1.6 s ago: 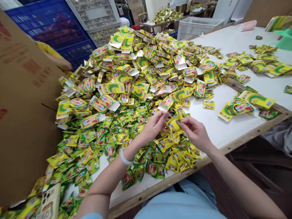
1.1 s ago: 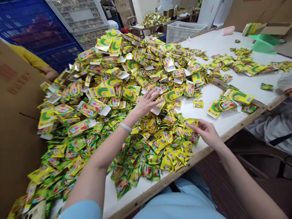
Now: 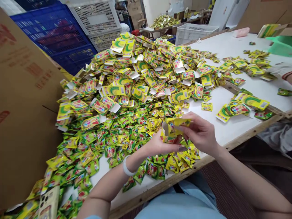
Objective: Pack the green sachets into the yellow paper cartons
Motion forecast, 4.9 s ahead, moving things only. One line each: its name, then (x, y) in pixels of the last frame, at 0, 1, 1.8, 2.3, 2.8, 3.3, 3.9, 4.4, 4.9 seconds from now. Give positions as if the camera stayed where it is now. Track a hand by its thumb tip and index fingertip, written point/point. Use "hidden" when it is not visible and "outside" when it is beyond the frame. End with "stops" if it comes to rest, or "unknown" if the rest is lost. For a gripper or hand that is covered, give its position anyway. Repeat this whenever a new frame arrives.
yellow paper carton: (169, 134) (194, 130) (237, 123) stops
yellow paper carton: (179, 96) (179, 96) (179, 96) (179, 96) (197, 102) (189, 113) (175, 131) (180, 140) (179, 140)
bunch of yellow-green sachets: hidden hidden (171, 114) (176, 112) (222, 114) (189, 125) (185, 126) (185, 137) hidden
left hand: (188, 151)/(177, 143) (188, 137)/(193, 121) (169, 112)/(172, 113) (174, 114)/(173, 115) (187, 108)/(194, 97) (178, 114)/(185, 112) (188, 148)/(184, 136) (186, 149)/(187, 135) (186, 152)/(188, 135)
right hand: (182, 128)/(180, 125) (208, 131)/(206, 134) (178, 114)/(178, 116) (178, 118)/(185, 117) (224, 115)/(222, 116) (193, 131)/(187, 128) (190, 128)/(182, 127) (190, 136)/(181, 138) (187, 149)/(180, 151)

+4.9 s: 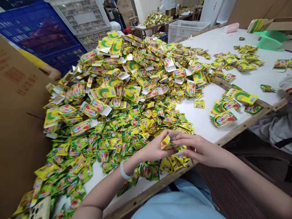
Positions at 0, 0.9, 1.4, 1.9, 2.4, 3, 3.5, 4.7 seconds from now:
yellow paper carton: (168, 142) (209, 112) stops
yellow paper carton: (151, 94) (151, 94) (151, 94) (151, 94) (153, 91) (163, 130) (163, 137) (238, 115)
bunch of yellow-green sachets: hidden hidden (183, 110) (174, 114) (190, 112) (170, 121) (168, 130) hidden
left hand: (177, 153)/(179, 135) (173, 118)/(171, 114) (163, 115)/(161, 111) (169, 112)/(170, 119) (156, 98)/(154, 91) (172, 140)/(170, 137) (175, 147)/(172, 141) (160, 122)/(158, 116)
right hand: (177, 150)/(171, 152) (215, 109)/(222, 103) (181, 112)/(190, 111) (172, 120)/(174, 111) (190, 113)/(186, 113) (175, 125)/(174, 121) (178, 133)/(170, 132) (186, 116)/(184, 105)

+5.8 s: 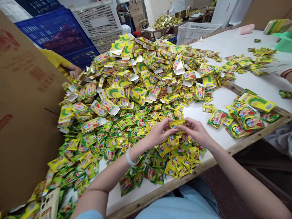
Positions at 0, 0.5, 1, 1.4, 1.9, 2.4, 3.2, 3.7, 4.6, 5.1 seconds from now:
yellow paper carton: (136, 98) (135, 95) (167, 138) (168, 144) (175, 146) (254, 116) hidden hidden hidden hidden
yellow paper carton: (170, 98) (170, 98) (170, 98) (170, 98) (170, 98) (170, 98) (170, 98) (169, 94) (161, 111) (173, 131)
bunch of yellow-green sachets: (177, 123) (198, 122) (178, 124) (174, 135) hidden hidden hidden hidden hidden hidden
bunch of yellow-green sachets: hidden hidden hidden hidden hidden hidden (180, 114) (207, 117) (175, 132) (183, 120)
left hand: (176, 128)/(176, 121) (141, 102)/(140, 92) (181, 155)/(171, 144) (181, 162)/(171, 151) (186, 174)/(177, 162) (161, 127)/(154, 122) (182, 113)/(179, 119) (170, 99)/(172, 95) (167, 114)/(166, 109) (185, 142)/(181, 138)
right hand: (178, 127)/(177, 122) (199, 123)/(199, 122) (179, 125)/(178, 121) (181, 139)/(174, 140) (183, 149)/(177, 150) (199, 114)/(202, 107) (186, 114)/(188, 113) (206, 119)/(203, 118) (184, 131)/(181, 127) (185, 123)/(184, 126)

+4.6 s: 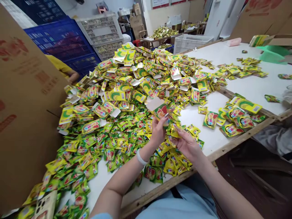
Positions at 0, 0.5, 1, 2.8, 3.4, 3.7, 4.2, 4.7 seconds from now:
yellow paper carton: (161, 111) (171, 129) (173, 132) hidden hidden hidden hidden hidden
bunch of yellow-green sachets: (173, 130) (180, 118) (182, 125) hidden hidden hidden hidden hidden
left hand: (165, 114)/(164, 110) (183, 139)/(179, 136) (181, 142)/(181, 129) (164, 124)/(164, 119) (160, 110)/(162, 103) (155, 105)/(158, 99) (186, 113)/(195, 107) (150, 104)/(155, 97)
right hand: (181, 129)/(179, 126) (182, 121)/(181, 124) (184, 127)/(179, 128) (194, 87)/(196, 90) (179, 83)/(184, 81) (178, 94)/(177, 85) (209, 89)/(208, 89) (152, 96)/(158, 93)

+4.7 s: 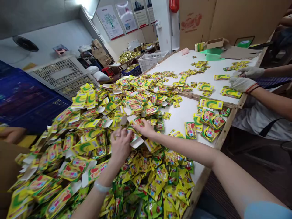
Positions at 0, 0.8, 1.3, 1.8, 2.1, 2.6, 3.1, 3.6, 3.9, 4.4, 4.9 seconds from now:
yellow paper carton: (152, 144) (167, 146) (135, 197) (139, 187) (134, 184) stops
yellow paper carton: hidden (155, 127) (155, 127) (156, 131) (125, 138) hidden hidden hidden hidden hidden hidden
bunch of yellow-green sachets: hidden hidden hidden hidden hidden hidden hidden (154, 215) (149, 207) (149, 213) (165, 175)
left hand: (128, 142)/(132, 131) (166, 156)/(164, 142) (113, 202)/(107, 185) (158, 210)/(158, 191) (163, 193)/(159, 181) (165, 194)/(164, 181) (143, 209)/(148, 197) (149, 215)/(150, 200) outside/(150, 203) outside/(140, 199) (134, 169)/(124, 168)
right hand: (129, 131)/(135, 124) (182, 150)/(182, 136) (157, 160)/(151, 145) (166, 130)/(157, 123) (141, 140)/(129, 125) (185, 164)/(179, 158) (183, 164)/(184, 155) (157, 218)/(163, 209) (149, 215)/(157, 199) (150, 217)/(149, 207) (162, 183)/(162, 177)

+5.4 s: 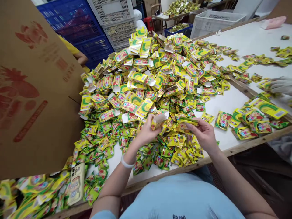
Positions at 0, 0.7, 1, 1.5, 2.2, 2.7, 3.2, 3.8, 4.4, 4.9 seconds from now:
yellow paper carton: (158, 120) (168, 150) (176, 155) (233, 101) stops
yellow paper carton: (159, 127) (159, 127) (159, 127) (159, 127) (159, 127) (159, 127) (159, 127) (159, 127) (159, 127) (153, 127)
bunch of yellow-green sachets: (188, 123) (175, 144) hidden hidden hidden hidden hidden hidden hidden hidden
bunch of yellow-green sachets: hidden hidden hidden hidden (190, 132) (173, 141) (176, 139) (174, 135) (181, 137) (187, 136)
left hand: (165, 128)/(163, 121) (178, 165)/(175, 140) (184, 168)/(179, 143) (162, 139)/(157, 135) (171, 143)/(177, 137) (174, 145)/(175, 139) (173, 143)/(174, 136) (174, 139)/(172, 141) (162, 136)/(164, 126) (167, 134)/(161, 133)
right hand: (186, 127)/(184, 123) (177, 149)/(175, 151) (189, 153)/(186, 158) (201, 120)/(207, 119) (193, 130)/(194, 131) (177, 139)/(181, 142) (178, 141)/(183, 145) (175, 137)/(180, 141) (181, 138)/(182, 138) (187, 136)/(187, 135)

